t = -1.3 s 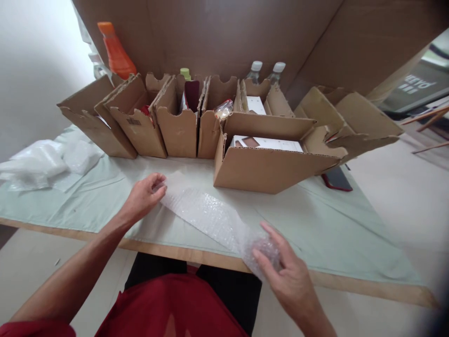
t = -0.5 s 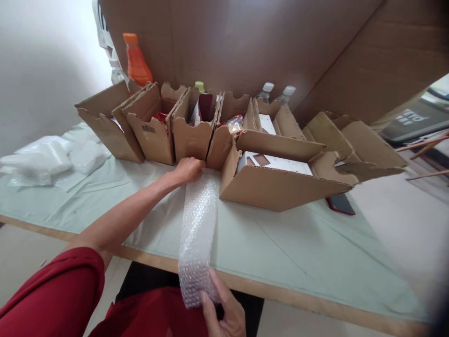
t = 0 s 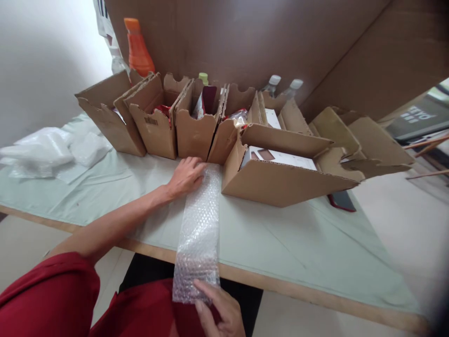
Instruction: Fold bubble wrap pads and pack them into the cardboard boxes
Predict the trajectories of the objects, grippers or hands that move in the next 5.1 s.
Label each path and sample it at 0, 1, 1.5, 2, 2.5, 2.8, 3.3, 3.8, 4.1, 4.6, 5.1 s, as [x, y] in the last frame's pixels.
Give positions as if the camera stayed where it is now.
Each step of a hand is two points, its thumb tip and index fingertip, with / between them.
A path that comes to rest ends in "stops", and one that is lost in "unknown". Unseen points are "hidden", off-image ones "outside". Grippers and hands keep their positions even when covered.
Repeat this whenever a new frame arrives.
bubble wrap strip: [199, 234] [202, 201] [201, 200] [200, 195] [198, 192] [201, 197] [202, 202] [202, 212] [200, 211] [202, 218] [200, 213]
left hand: [197, 178]/[205, 171] [184, 218]/[189, 200] [184, 236]/[195, 223] [186, 215]/[191, 207] [184, 214]/[190, 209] [185, 214]/[191, 209] [186, 212]/[188, 205] [187, 216]/[191, 209] [190, 216]/[192, 205] [193, 208]/[194, 203] [199, 222]/[202, 214]
right hand: [201, 301]/[196, 282] [208, 244]/[202, 227] [205, 235]/[195, 229] [206, 231]/[198, 220] [206, 214]/[200, 209] [208, 220]/[202, 211] [208, 229]/[203, 220] [211, 225]/[209, 216] [207, 229]/[205, 219] [208, 227]/[206, 215] [206, 227]/[205, 221]

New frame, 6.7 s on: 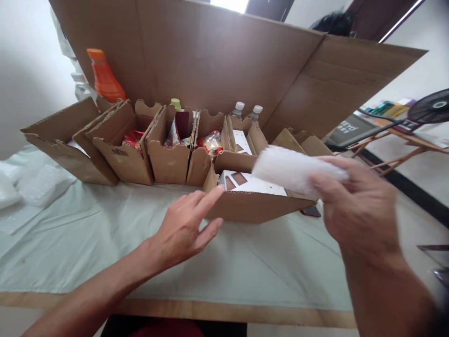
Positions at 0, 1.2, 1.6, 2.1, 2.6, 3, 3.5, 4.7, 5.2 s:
bubble wrap strip: [295, 172] [219, 172] [219, 177] [221, 182] stops
cardboard box holding a white carton: [260, 192] [260, 192] [260, 192] [251, 189] [256, 191] [235, 214] [258, 225] [294, 235] [295, 212]
left hand: [217, 217]/[222, 189] [218, 197]/[216, 194] [217, 197]/[216, 194] [212, 198]/[214, 170] [229, 206]/[216, 177] [190, 236]/[184, 212] [197, 241]/[190, 216] [266, 324]/[262, 271] [275, 311]/[283, 265]
right hand: [306, 171]/[303, 164] [219, 174]/[221, 176] [220, 179]/[221, 180] [269, 172]/[263, 169] [279, 205]/[275, 198] [259, 244]/[258, 227] [283, 255]/[280, 241] unknown

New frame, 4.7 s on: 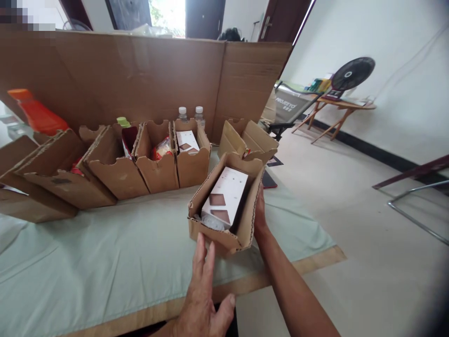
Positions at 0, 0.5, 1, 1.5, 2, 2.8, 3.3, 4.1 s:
cardboard box holding a white carton: [226, 204] [230, 186] [232, 175] [222, 145] stops
cardboard box holding a white carton: [191, 153] [191, 153] [191, 153] [191, 153] [191, 153] [191, 153] [191, 153] [195, 188]
left hand: [226, 290]/[211, 244] [239, 277]/[233, 234] [242, 251]/[241, 214] [239, 213]/[238, 195] [215, 300]/[225, 285] [176, 280]/[180, 264] [172, 270]/[173, 248] [163, 225]/[161, 207]

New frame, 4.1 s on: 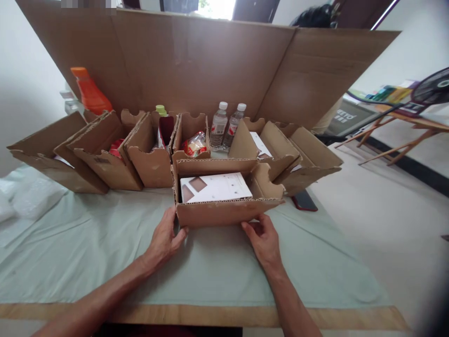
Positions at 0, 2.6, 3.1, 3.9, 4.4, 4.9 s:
cardboard box holding a white carton: [223, 194] [220, 184] stops
bubble wrap strip: hidden outside outside [74, 251] [194, 233] [156, 237]
left hand: [185, 226]/[184, 206] [4, 184]/outside outside/[1, 176] [63, 218]/[80, 200] [165, 220]/[170, 209] [126, 191]/[149, 199]

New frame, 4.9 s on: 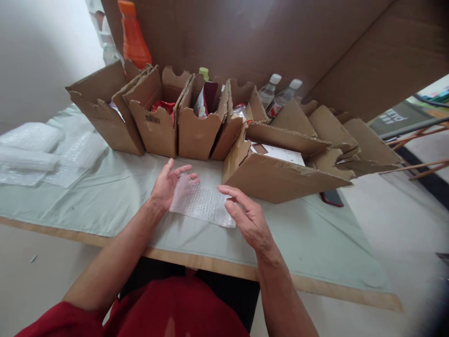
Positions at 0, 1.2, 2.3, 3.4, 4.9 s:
bubble wrap strip: [203, 202] [228, 217] stops
left hand: [175, 156]/[192, 167] [181, 192]/[183, 183] [184, 190]/[182, 174] [211, 202]/[211, 185] [182, 206]/[181, 196]
right hand: [221, 202]/[213, 191] [289, 225]/[287, 221] [289, 225]/[289, 213] [288, 209]/[297, 196] [291, 235]/[287, 228]

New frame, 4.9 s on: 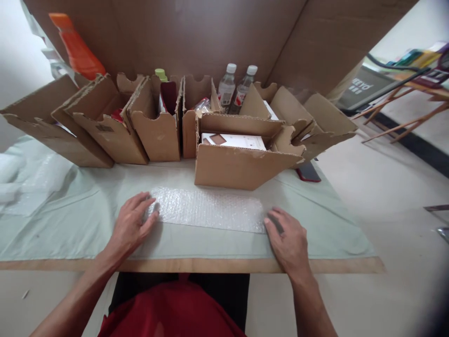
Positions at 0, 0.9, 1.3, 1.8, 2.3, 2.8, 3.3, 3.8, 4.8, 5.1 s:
bubble wrap strip: [208, 209] [209, 209] [207, 217] [190, 221] [180, 228] [170, 224] [171, 209] [174, 201] stops
left hand: [155, 211]/[155, 201] [155, 207]/[156, 207] [152, 207]/[146, 197] [145, 189]/[153, 177] [165, 174]/[170, 158] [170, 172]/[173, 157] [155, 257]/[163, 224] [156, 224]/[155, 205] [153, 240]/[163, 233] [155, 228]/[162, 216]
right hand: [268, 218]/[265, 212] [261, 207]/[262, 206] [255, 221]/[261, 207] [226, 247]/[215, 236] [187, 282]/[176, 266] [166, 313]/[158, 275] [172, 258]/[170, 233] [187, 224]/[191, 202] [177, 236]/[169, 234] [183, 230]/[178, 222]

